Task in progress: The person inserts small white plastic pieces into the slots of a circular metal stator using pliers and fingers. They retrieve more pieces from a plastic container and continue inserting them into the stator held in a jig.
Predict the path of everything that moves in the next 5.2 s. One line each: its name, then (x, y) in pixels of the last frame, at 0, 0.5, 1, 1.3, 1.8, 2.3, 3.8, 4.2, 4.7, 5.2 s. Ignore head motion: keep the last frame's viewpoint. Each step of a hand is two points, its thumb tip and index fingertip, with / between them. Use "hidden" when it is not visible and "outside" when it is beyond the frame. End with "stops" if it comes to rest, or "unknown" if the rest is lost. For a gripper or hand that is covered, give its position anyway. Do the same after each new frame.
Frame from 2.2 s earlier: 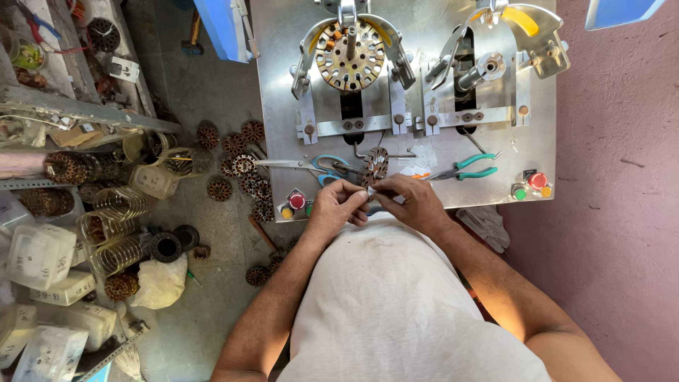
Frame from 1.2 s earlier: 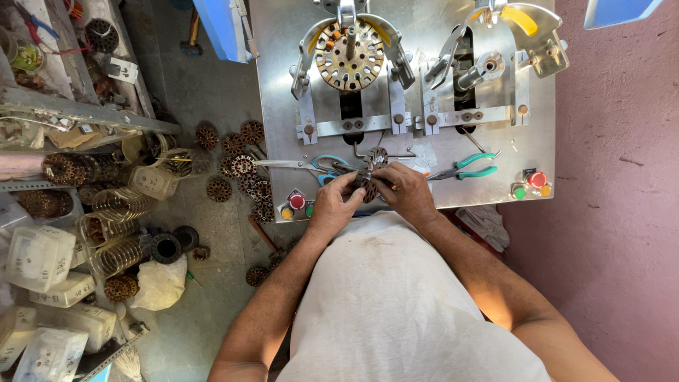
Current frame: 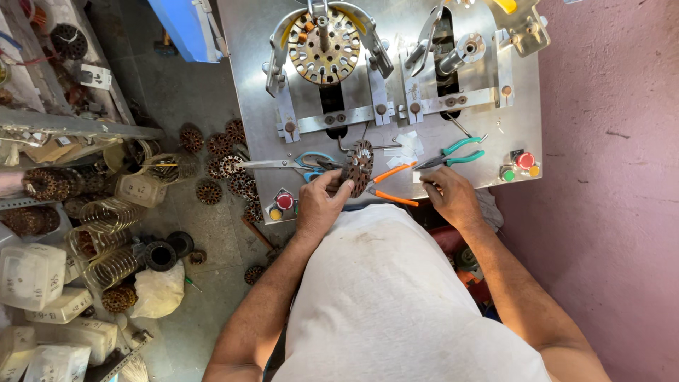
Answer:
small white plastic piece: hidden hidden (407, 191) (369, 194) (358, 201) (354, 176) hidden hidden hidden hidden
small white plastic piece: hidden hidden hidden hidden hidden hidden hidden hidden (399, 159) (358, 194)
left hand: (351, 183)/(344, 173) (351, 184)/(341, 172) (354, 193)/(349, 185) (365, 202)/(363, 193) (355, 201)/(353, 199) (346, 187)/(334, 176) (347, 180)/(340, 165) (349, 183)/(337, 168) (339, 184)/(332, 171) (355, 194)/(354, 190)
right hand: (424, 186)/(424, 178) (423, 204)/(418, 179) (414, 195)/(413, 187) (374, 198)/(374, 184) (364, 202)/(364, 197) (357, 181)/(360, 170) (406, 161)/(405, 152) (398, 163)/(405, 152) (399, 160)/(402, 154) (365, 192)/(363, 190)

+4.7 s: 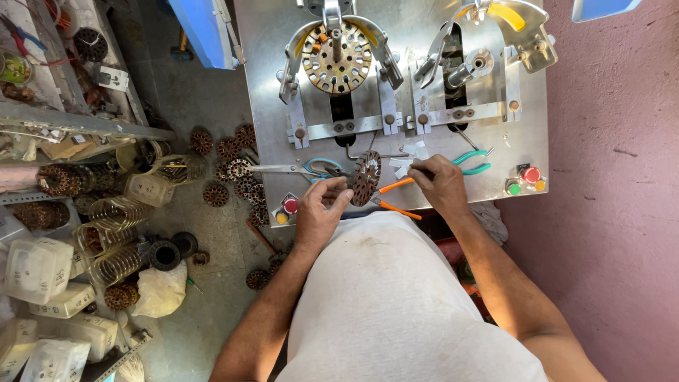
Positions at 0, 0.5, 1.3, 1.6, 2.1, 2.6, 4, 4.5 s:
small white plastic piece: (410, 170) (369, 202) (356, 184) hidden hidden hidden hidden hidden
small white plastic piece: hidden hidden hidden hidden hidden hidden (377, 192) (366, 202)
left hand: (350, 192)/(344, 179) (365, 202)/(365, 199) (355, 200)/(347, 182) (355, 198)/(349, 181) (355, 196)/(351, 181) (357, 192)/(351, 175) (375, 194)/(379, 185) (339, 197)/(348, 202)
right hand: (409, 171)/(412, 165) (376, 201)/(373, 198) (362, 189)/(362, 180) (359, 189)/(361, 178) (363, 187)/(363, 177) (425, 166)/(428, 155) (387, 201)/(384, 200) (375, 207)/(373, 207)

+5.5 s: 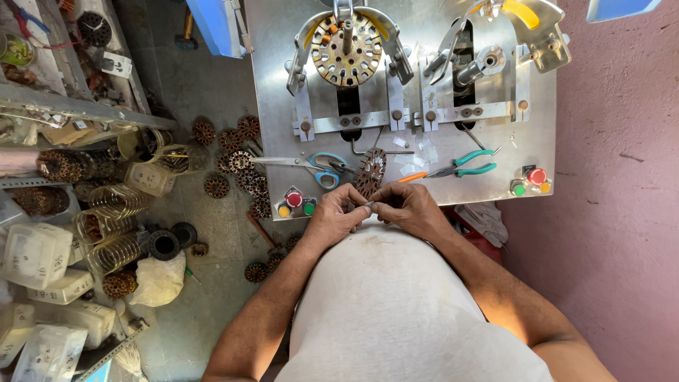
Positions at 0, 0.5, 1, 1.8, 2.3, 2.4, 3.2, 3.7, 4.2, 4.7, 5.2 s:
small white plastic piece: (370, 205) (366, 204) (367, 179) hidden hidden hidden hidden hidden hidden hidden hidden
small white plastic piece: hidden hidden hidden hidden hidden (358, 199) (368, 205) (368, 192) (368, 181) hidden hidden
left hand: (369, 210)/(363, 209) (360, 203)/(357, 200) (362, 193)/(357, 177) (363, 194)/(358, 176) (343, 175)/(360, 169) (342, 171)/(358, 163) (365, 205)/(363, 203) (360, 195)/(355, 193) (360, 196)/(352, 190) (364, 196)/(356, 189) (369, 198)/(363, 178)
right hand: (375, 207)/(374, 204) (371, 212)/(367, 196) (371, 184)/(372, 174) (373, 184)/(374, 173) (362, 212)/(359, 190) (363, 209)/(362, 192) (373, 205)/(372, 201) (372, 201)/(372, 188) (370, 188)/(374, 179) (370, 189)/(370, 179) (375, 185)/(376, 175)

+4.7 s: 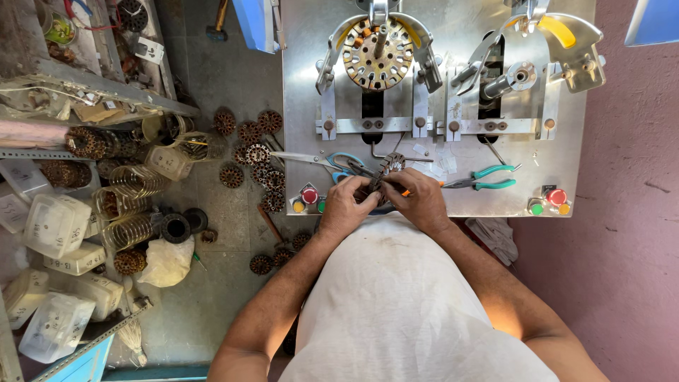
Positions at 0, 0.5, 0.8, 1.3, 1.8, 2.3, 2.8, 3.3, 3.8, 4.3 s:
circular slotted metal stator: (388, 178) (391, 176) (391, 175) (402, 174) (399, 178) (393, 179) (396, 185) stops
left hand: (378, 194)/(371, 187) (384, 197)/(380, 176) (385, 200)/(381, 172) (387, 198)/(402, 159) (383, 193)/(394, 159) (382, 187)/(380, 174) (384, 191)/(385, 183) (382, 193)/(383, 185) (368, 184)/(375, 176) (387, 188)/(390, 183)
right hand: (385, 187)/(387, 177) (391, 184)/(393, 174) (391, 183)/(393, 174) (412, 182)/(414, 174) (409, 185)/(410, 179) (398, 185)/(400, 175) (401, 188)/(404, 182) (402, 203)/(400, 195) (403, 189)/(406, 183) (403, 187)/(407, 183)

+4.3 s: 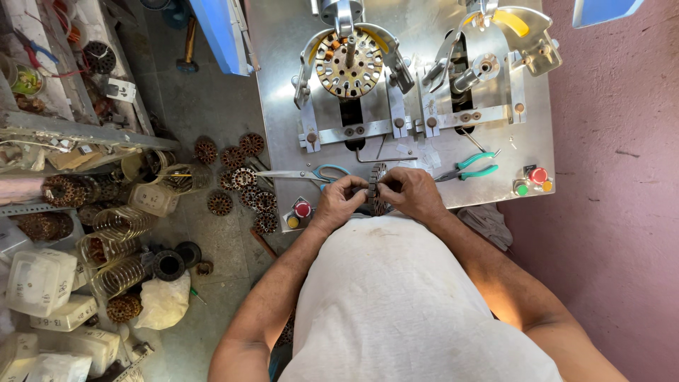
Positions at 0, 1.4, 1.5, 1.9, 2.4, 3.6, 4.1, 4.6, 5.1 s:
left hand: (365, 192)/(368, 186) (364, 181)/(366, 179) (360, 176)/(363, 178) (353, 167)/(357, 173) (369, 179)/(372, 177) (371, 174)/(373, 174) stops
right hand: (380, 188)/(383, 184) (380, 187)/(380, 181) (381, 187)/(380, 180) (383, 174)/(384, 178) (385, 179)/(384, 175) (386, 174)/(386, 178) (389, 180)/(385, 177) (389, 174)/(389, 180) (387, 171)/(389, 179)

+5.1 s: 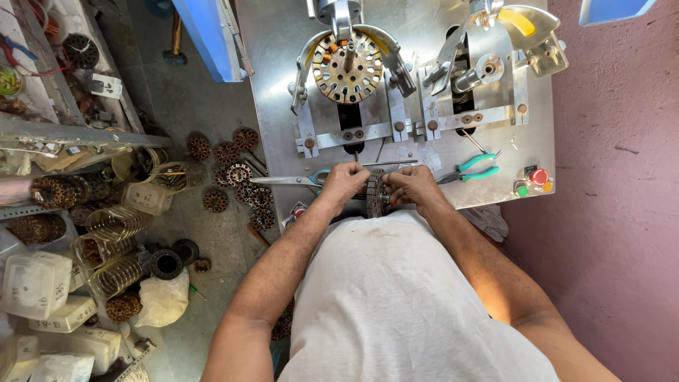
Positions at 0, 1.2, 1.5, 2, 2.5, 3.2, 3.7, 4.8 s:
right hand: (386, 177)/(388, 184) (379, 188)/(376, 181) (378, 189)/(375, 182) (379, 178)/(380, 181) (379, 185)/(378, 179) (384, 180)/(382, 181) stops

